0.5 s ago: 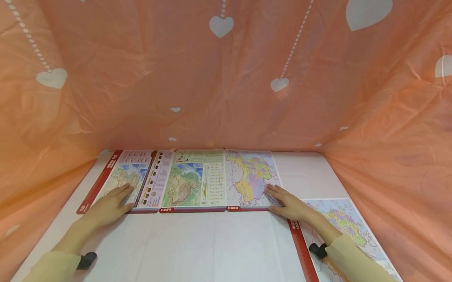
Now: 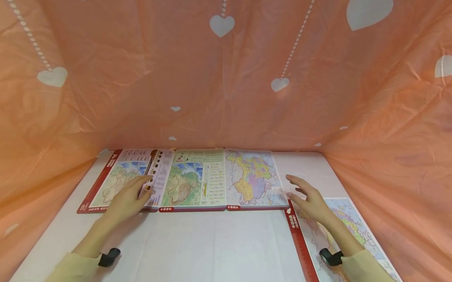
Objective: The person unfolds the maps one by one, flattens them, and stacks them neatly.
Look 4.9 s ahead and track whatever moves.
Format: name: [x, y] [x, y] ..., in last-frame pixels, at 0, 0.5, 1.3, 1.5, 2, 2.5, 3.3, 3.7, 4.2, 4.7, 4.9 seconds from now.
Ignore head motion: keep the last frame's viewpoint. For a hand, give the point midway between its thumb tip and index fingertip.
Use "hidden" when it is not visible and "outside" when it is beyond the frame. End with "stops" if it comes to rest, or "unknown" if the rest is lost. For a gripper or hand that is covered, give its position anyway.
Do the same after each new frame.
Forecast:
red-edged folding map: [338, 239] [338, 239] [338, 239] [338, 239] [338, 239] [336, 238] [339, 240] [342, 239] [349, 236] [342, 225] [331, 221]
left hand: [150, 184] [190, 175] [245, 182] [257, 191] [277, 214] [285, 235] [285, 243] [287, 241] [292, 225] [288, 205] [282, 200]
right hand: [284, 186] [319, 188] [353, 215] [353, 221] [357, 225] [357, 224] [365, 219] [377, 216] [396, 212] [391, 204] [380, 200]

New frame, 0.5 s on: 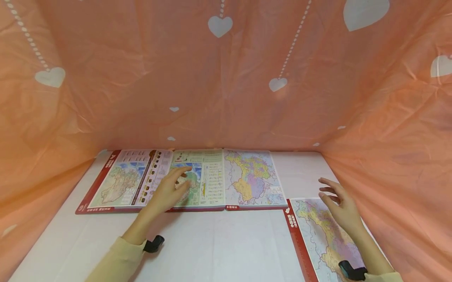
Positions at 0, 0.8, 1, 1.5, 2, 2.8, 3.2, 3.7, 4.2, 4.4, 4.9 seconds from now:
red-edged folding map: [335, 240] [335, 240] [335, 240] [335, 240] [334, 236] [337, 237] [339, 236] [346, 233] [340, 222] [329, 218] [306, 207]
left hand: [189, 175] [244, 181] [255, 190] [276, 214] [284, 234] [284, 242] [286, 240] [291, 225] [287, 205] [281, 199] [260, 189]
right hand: [317, 187] [351, 214] [351, 220] [355, 224] [355, 223] [363, 218] [375, 214] [394, 210] [389, 203] [378, 199] [346, 190]

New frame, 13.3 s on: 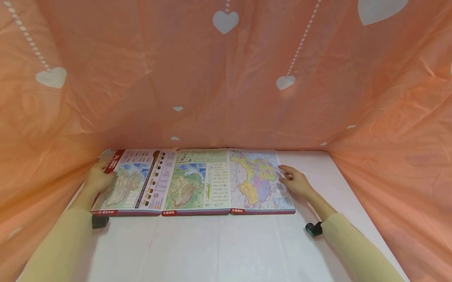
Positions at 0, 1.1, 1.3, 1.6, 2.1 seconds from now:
left hand: [109, 166] [162, 200] [165, 204] stops
right hand: [277, 172] [229, 213] [227, 218] stops

